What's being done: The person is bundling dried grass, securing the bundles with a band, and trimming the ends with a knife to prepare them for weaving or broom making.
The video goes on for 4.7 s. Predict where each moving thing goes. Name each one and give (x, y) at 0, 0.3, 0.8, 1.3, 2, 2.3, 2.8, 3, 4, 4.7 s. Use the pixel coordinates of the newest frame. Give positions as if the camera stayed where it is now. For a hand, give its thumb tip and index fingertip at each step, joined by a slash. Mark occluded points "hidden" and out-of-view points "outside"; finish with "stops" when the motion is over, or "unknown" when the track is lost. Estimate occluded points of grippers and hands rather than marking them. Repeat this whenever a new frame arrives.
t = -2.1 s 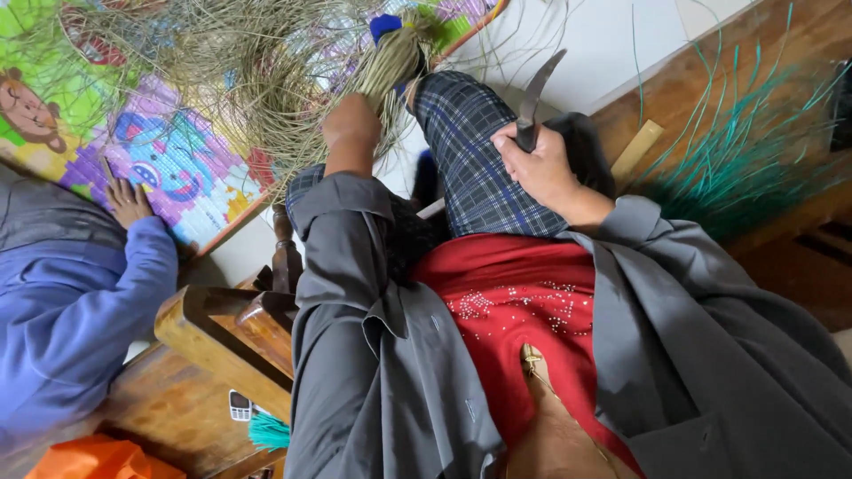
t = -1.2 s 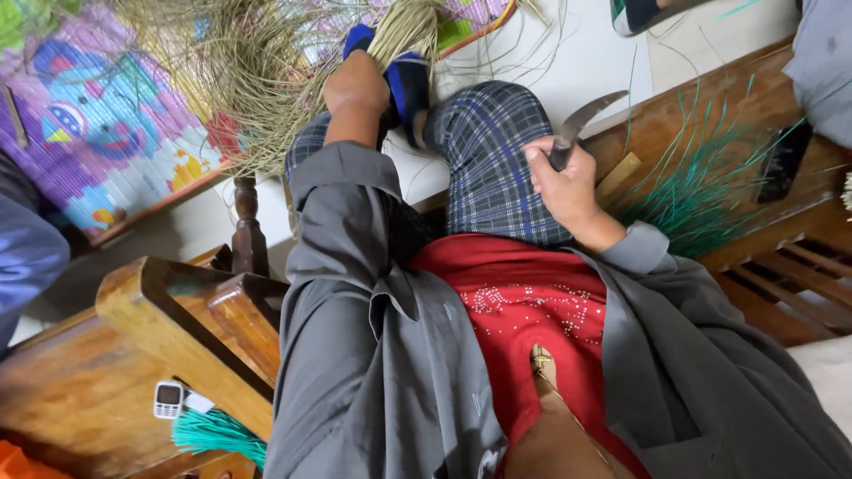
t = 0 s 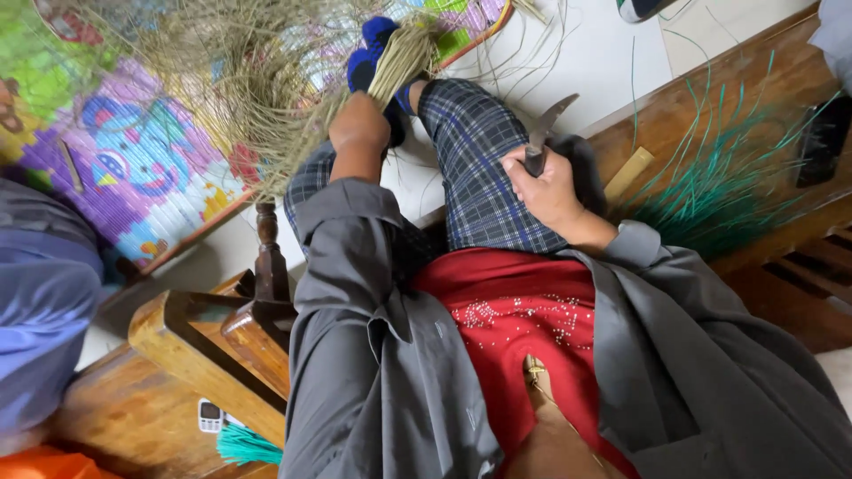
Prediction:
curved knife with black handle: (539, 136) (534, 138) (533, 141) (539, 133) (430, 92) (394, 90) (395, 95) (397, 96) (392, 103) (391, 108)
bundle of dried grass: (394, 69) (398, 76) (392, 77) (392, 73) (358, 92) (374, 103) (377, 114) (380, 121) stops
left hand: (376, 119)/(368, 118) (379, 132)/(370, 131) (382, 128)/(370, 127) (383, 128)/(377, 125) (353, 134)/(342, 138) (387, 142)/(382, 130) (385, 125)/(390, 124) (359, 104)/(381, 128) (366, 143)/(361, 147) (378, 165)/(378, 167)
right hand: (506, 163)/(503, 164) (503, 163)/(501, 163) (504, 163)/(503, 162) (507, 165)/(504, 164) (418, 129)/(421, 140) (370, 103)/(389, 120) (373, 123)/(386, 126) (373, 121)/(387, 124) (368, 127)/(385, 132) (366, 133)/(376, 137)

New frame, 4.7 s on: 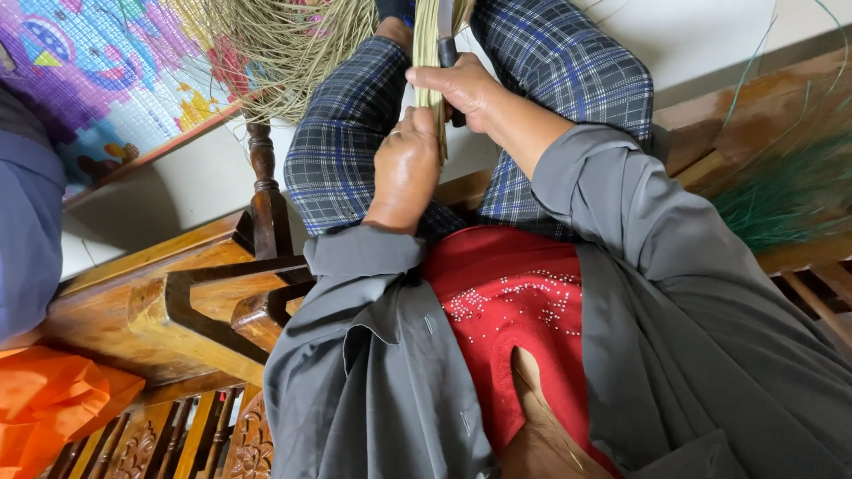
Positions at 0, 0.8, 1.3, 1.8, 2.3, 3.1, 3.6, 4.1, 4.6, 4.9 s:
curved knife with black handle: (446, 40) (446, 46) (489, 43) (432, 170) (431, 129) (445, 80) (433, 87) (429, 98) (425, 100) (419, 96)
bundle of dried grass: (429, 64) (430, 77) (426, 53) (436, 45) (436, 44) (404, 45) (406, 50) (409, 57) stops
left hand: (421, 122)/(421, 127) (459, 80)/(431, 59) (448, 67)/(443, 68) (457, 56)/(453, 57) (453, 60)/(452, 64) (395, 91)/(398, 73) (401, 93)/(393, 84) (397, 101)/(392, 90) (398, 99)/(392, 97) (391, 95)/(382, 98)
right hand: (410, 73)/(418, 74) (418, 47)/(435, 78) (456, 56)/(460, 78) (438, 184)/(430, 182) (433, 152)/(420, 157) (445, 101)/(458, 104) (442, 110)/(454, 110) (444, 118)/(462, 119) (439, 119)/(458, 124) (429, 115)/(448, 113)

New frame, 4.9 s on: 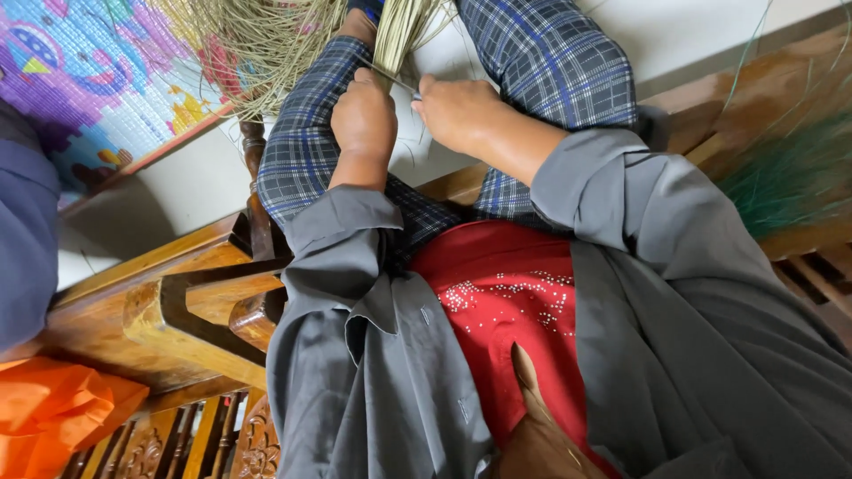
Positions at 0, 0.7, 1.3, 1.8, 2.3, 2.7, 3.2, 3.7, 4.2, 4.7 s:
curved knife with black handle: (405, 87) (398, 84) (404, 80) (397, 80) (397, 79) (401, 81) (392, 76) (394, 72) stops
right hand: (416, 105)/(435, 102) (419, 103)/(431, 103) (419, 100)/(439, 102) (410, 95)/(430, 94) (408, 91)/(426, 94) (411, 94)/(433, 93) (403, 91)/(426, 87) (403, 89)/(425, 84) (407, 90)/(429, 86) (406, 83)/(423, 89)

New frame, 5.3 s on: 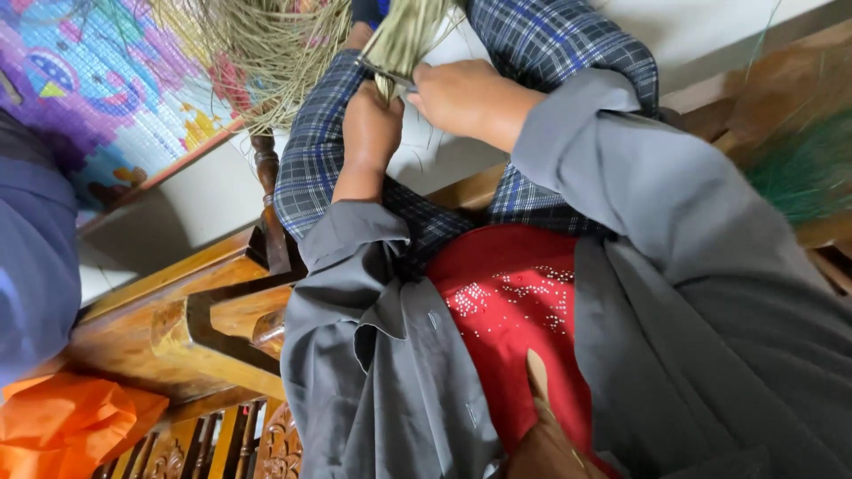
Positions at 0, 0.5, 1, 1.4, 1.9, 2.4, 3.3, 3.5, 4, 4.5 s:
curved knife with black handle: (402, 81) (394, 80) (402, 83) (409, 84) (419, 71) (432, 99) (421, 100) (412, 98) stops
left hand: (393, 98)/(386, 102) (389, 99)/(387, 105) (388, 91)/(381, 106) (387, 91)/(385, 98) (403, 93)/(398, 96) (409, 97)/(393, 108) (404, 105)/(396, 115) stops
right hand: (415, 97)/(434, 93) (405, 94)/(422, 84) (415, 100)/(437, 97) (422, 93)/(447, 99) (437, 91)/(467, 90) (457, 123)/(480, 116) (444, 119)/(464, 112) (437, 114)/(446, 119) (443, 117)/(451, 122) (449, 117)/(451, 129)

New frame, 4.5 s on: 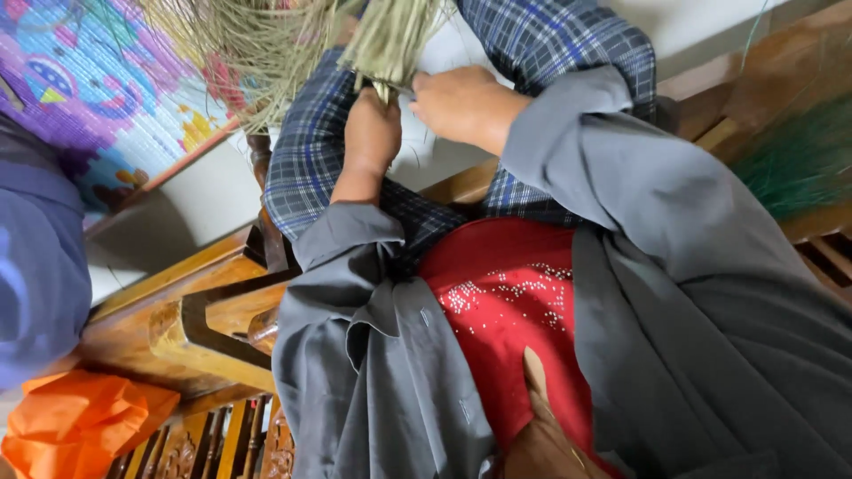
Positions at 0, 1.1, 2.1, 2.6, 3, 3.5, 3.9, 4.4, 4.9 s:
left hand: (393, 99)/(387, 106) (382, 96)/(372, 103) (387, 89)/(372, 101) (376, 98)/(373, 110) (375, 97)/(368, 113) (386, 88)/(379, 97) (382, 83)/(381, 98) (382, 83)/(381, 94) (383, 83)/(375, 92)
right hand: (438, 110)/(441, 122) (410, 102)/(428, 99) (443, 113)/(463, 99) (429, 112)/(447, 99) (417, 99)/(424, 99) (417, 88)/(437, 87) (438, 105)/(460, 92) stops

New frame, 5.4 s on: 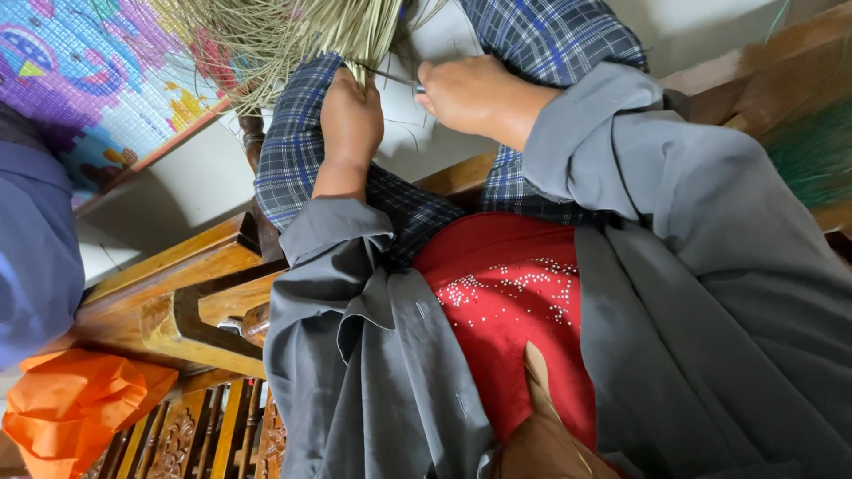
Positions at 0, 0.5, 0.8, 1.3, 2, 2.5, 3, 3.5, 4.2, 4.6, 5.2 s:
curved knife with black handle: (402, 81) (393, 71) (429, 78) (421, 80) (402, 73) (387, 67) (409, 65) (400, 65) (391, 65) (392, 57) (389, 56)
bundle of dried grass: (362, 39) (369, 30) (378, 41) (378, 40) (365, 34) (368, 24) (381, 26) (391, 32) (391, 30) (382, 22) (388, 20)
left hand: (369, 78)/(361, 94) (375, 78)/(368, 87) (384, 72)/(372, 82) (386, 72)/(371, 81) (371, 75)/(364, 90) (376, 81)/(363, 89) (365, 66)/(362, 80) (371, 69)/(364, 75) (369, 77)/(369, 81) (371, 73)/(368, 80) (379, 75)/(372, 83)
right hand: (420, 95)/(438, 87) (406, 86)/(426, 86) (450, 103)/(465, 102) (444, 103)/(462, 94) (425, 93)/(439, 86) (406, 84)/(418, 76) (429, 85)/(445, 73) (424, 84)/(433, 77) (432, 85)/(416, 88) (407, 74)/(420, 74) (421, 75)/(409, 71)

